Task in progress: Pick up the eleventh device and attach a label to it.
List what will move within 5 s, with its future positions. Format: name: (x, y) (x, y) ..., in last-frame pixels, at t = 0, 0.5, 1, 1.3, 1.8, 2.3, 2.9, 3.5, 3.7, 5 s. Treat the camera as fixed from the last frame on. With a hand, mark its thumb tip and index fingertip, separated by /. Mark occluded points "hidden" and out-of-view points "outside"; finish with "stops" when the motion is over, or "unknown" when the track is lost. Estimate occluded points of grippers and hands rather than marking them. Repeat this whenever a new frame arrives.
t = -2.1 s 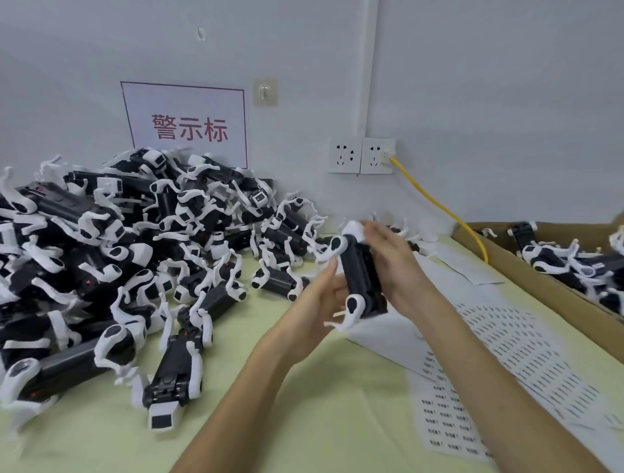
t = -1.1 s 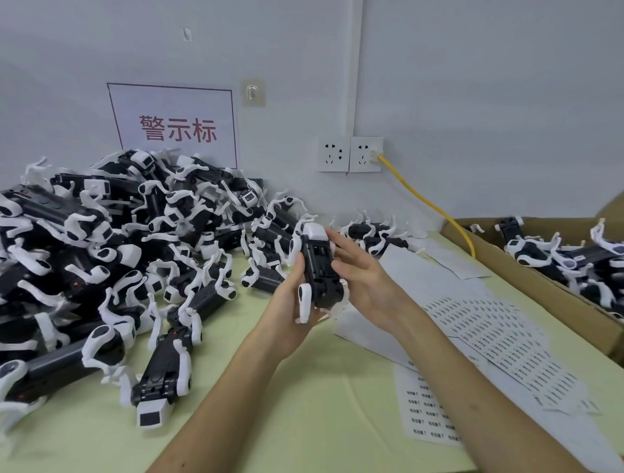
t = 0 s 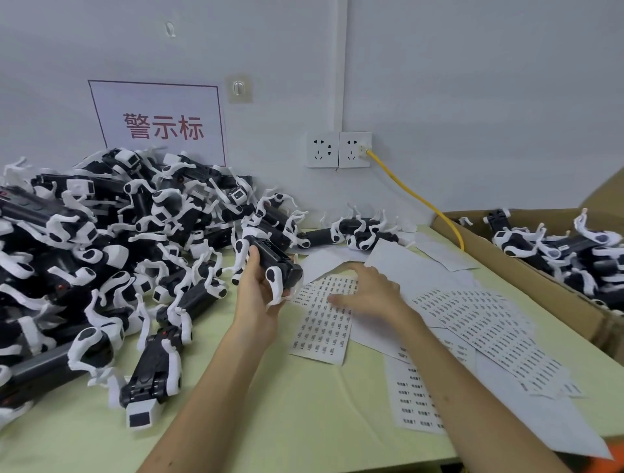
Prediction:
black and white robot dog toy: (272, 258) (285, 255) (282, 255) (283, 255) (292, 257) (294, 261) (289, 259) (292, 259) (293, 259) (326, 286)
glossy sheet of labels: (326, 318) (353, 304) (347, 310) (347, 312) (335, 328) (310, 338) stops
small white label: hidden hidden hidden hidden hidden (325, 267) (337, 246) (323, 256) (321, 256) hidden
left hand: (257, 247)/(285, 250) (274, 239)/(295, 245) (274, 237)/(298, 242) (278, 239)/(303, 253) (280, 240)/(311, 256) (285, 246)/(313, 260) (278, 245)/(303, 249) (273, 240)/(308, 252) (277, 239)/(311, 254) (329, 274)/(334, 289)
right hand: (327, 296)/(340, 270) (352, 282)/(339, 230) (321, 273)/(324, 243) (313, 266)/(312, 255) (316, 262)/(315, 261) (328, 261)/(321, 269) (336, 243)/(334, 252) (327, 251)/(334, 259) (326, 252)/(332, 261) (333, 266)/(330, 266)

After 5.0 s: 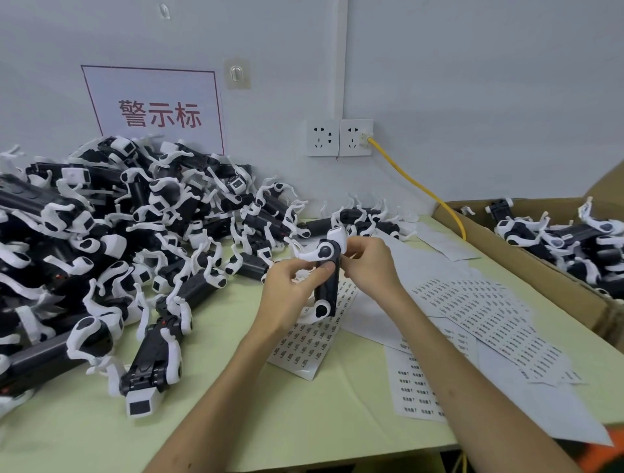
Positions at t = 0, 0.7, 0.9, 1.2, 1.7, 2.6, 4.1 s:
black and white robot dog toy: (327, 275) (278, 237) (272, 235) (271, 233) (270, 233) (270, 233) (265, 237)
small white label: hidden (333, 223) (317, 211) (280, 237) (283, 238) (284, 237) (280, 240)
left hand: (330, 263)/(334, 278) (277, 233)/(287, 232) (271, 237)/(278, 232) (274, 235)/(289, 241) (283, 240)/(290, 239) (283, 240)/(291, 241) (281, 243)/(275, 247)
right hand: (333, 255)/(330, 256) (337, 227)/(332, 226) (332, 236)/(310, 217) (299, 268)/(275, 243) (298, 270)/(278, 243) (297, 273)/(277, 243) (295, 276)/(272, 248)

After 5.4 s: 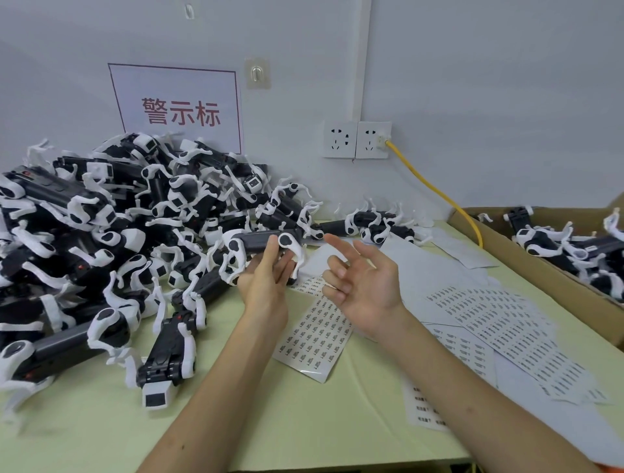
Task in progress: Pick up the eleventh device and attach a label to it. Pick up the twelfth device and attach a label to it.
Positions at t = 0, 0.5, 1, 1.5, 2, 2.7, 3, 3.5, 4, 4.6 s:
black and white robot dog toy: (261, 243) (288, 236) (295, 235) (316, 243) outside hidden hidden hidden hidden hidden
black and white robot dog toy: (261, 263) (261, 263) (261, 263) (261, 263) (261, 263) (261, 263) (254, 266) (261, 270) (333, 251) (352, 253)
small white label: hidden hidden (303, 244) (327, 242) hidden hidden hidden hidden hidden hidden
left hand: (276, 240)/(280, 242) (298, 240)/(303, 246) (292, 236)/(312, 253) (311, 253)/(321, 257) (327, 272)/(339, 271) (270, 268)/(249, 259) (244, 275)/(225, 274) (253, 266)/(255, 268) (314, 247)/(321, 250) (335, 254)/(341, 266)
right hand: (347, 244)/(320, 239) (325, 248)/(319, 231) (307, 258)/(320, 230) (333, 240)/(329, 250) (528, 236)/(497, 222) (358, 261)/(345, 263) (351, 265)/(339, 268) (349, 266)/(337, 269) (350, 250)/(330, 259) (351, 245)/(340, 235)

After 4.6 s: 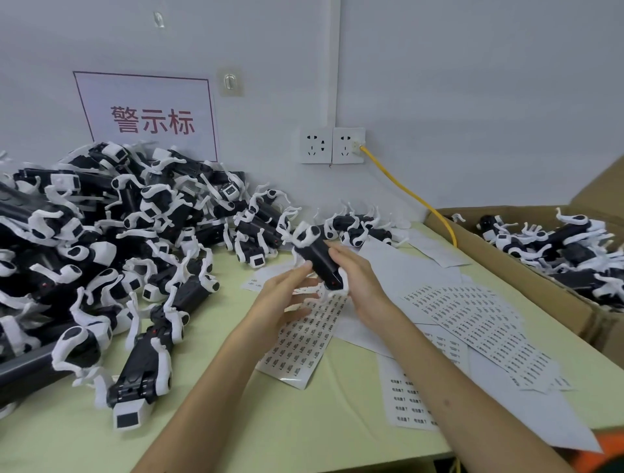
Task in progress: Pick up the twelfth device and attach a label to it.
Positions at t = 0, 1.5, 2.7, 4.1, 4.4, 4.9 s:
black and white robot dog toy: (320, 259) (319, 270) (285, 265) (299, 265) (295, 265) (291, 261)
glossy sheet of labels: (302, 334) (302, 334) (298, 337) (308, 349) (302, 349) (300, 341)
left hand: (312, 260)/(319, 271) (322, 268)/(332, 272) (279, 252)/(296, 269) (291, 250)/(313, 264) (285, 249)/(307, 259) (282, 246)/(312, 260)
right hand: (328, 250)/(317, 240) (322, 245)/(318, 252) (304, 304)/(309, 287) (316, 280)/(309, 280) (315, 276)/(309, 280) (318, 267)/(316, 271)

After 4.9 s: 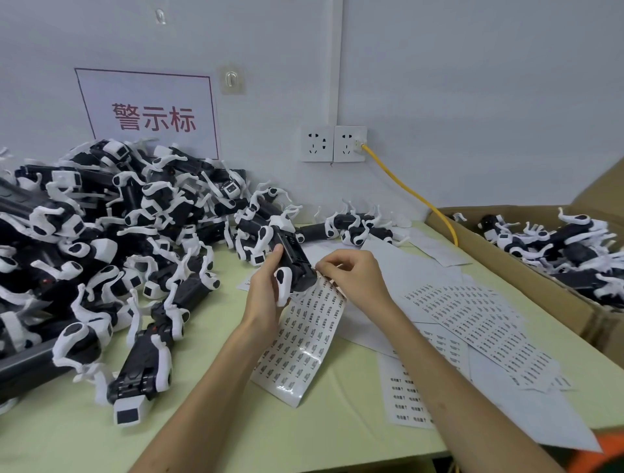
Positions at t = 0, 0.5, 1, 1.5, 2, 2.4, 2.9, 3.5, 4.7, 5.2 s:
black and white robot dog toy: (292, 258) (293, 258) (283, 257) (284, 255) (292, 261) (278, 250) (279, 250) (286, 251) (269, 247) (269, 244)
small white label: (317, 269) (317, 269) (326, 253) (320, 254) (313, 255) (308, 256) (310, 255) hidden (306, 230) (282, 247)
left hand: (282, 243)/(312, 258) (282, 242)/(313, 256) (275, 242)/(292, 253) (276, 243)/(302, 258) (287, 249)/(302, 262) (266, 242)/(299, 254) (268, 241)/(295, 250) (277, 243)/(304, 250) (272, 248)/(281, 246) (281, 250)/(286, 251)
right hand: (318, 265)/(316, 269) (318, 265)/(319, 271) (327, 256)/(325, 256) (318, 273)/(312, 257) (321, 275)/(310, 260) (311, 263)/(309, 264) (315, 260)/(314, 259) (315, 258)/(309, 256) (316, 255)/(299, 237) (292, 277)/(275, 252)

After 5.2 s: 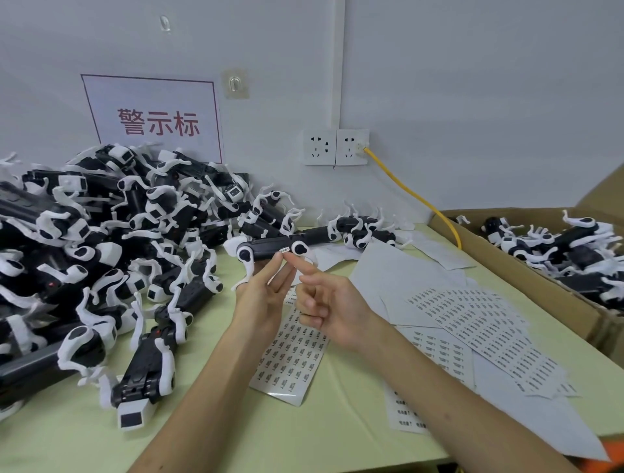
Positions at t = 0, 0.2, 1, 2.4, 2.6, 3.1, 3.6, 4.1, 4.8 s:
black and white robot dog toy: (272, 248) (271, 248) (268, 249) (262, 252) (262, 251) (256, 250) (278, 250) (281, 248) (517, 183)
left hand: (283, 254)/(289, 255) (283, 254)/(287, 255) (281, 257)/(276, 256) (269, 258)/(269, 265) (268, 257)/(268, 264) (265, 256)/(263, 260) (290, 255)/(294, 266) (293, 254)/(296, 262) (303, 275)/(317, 275)
right hand: (295, 281)/(278, 256) (295, 281)/(277, 257) (294, 280)/(275, 257) (290, 280)/(269, 262) (291, 279)/(269, 262) (304, 275)/(292, 273) (312, 254)/(303, 246) (310, 254)/(301, 251) (515, 234)/(472, 223)

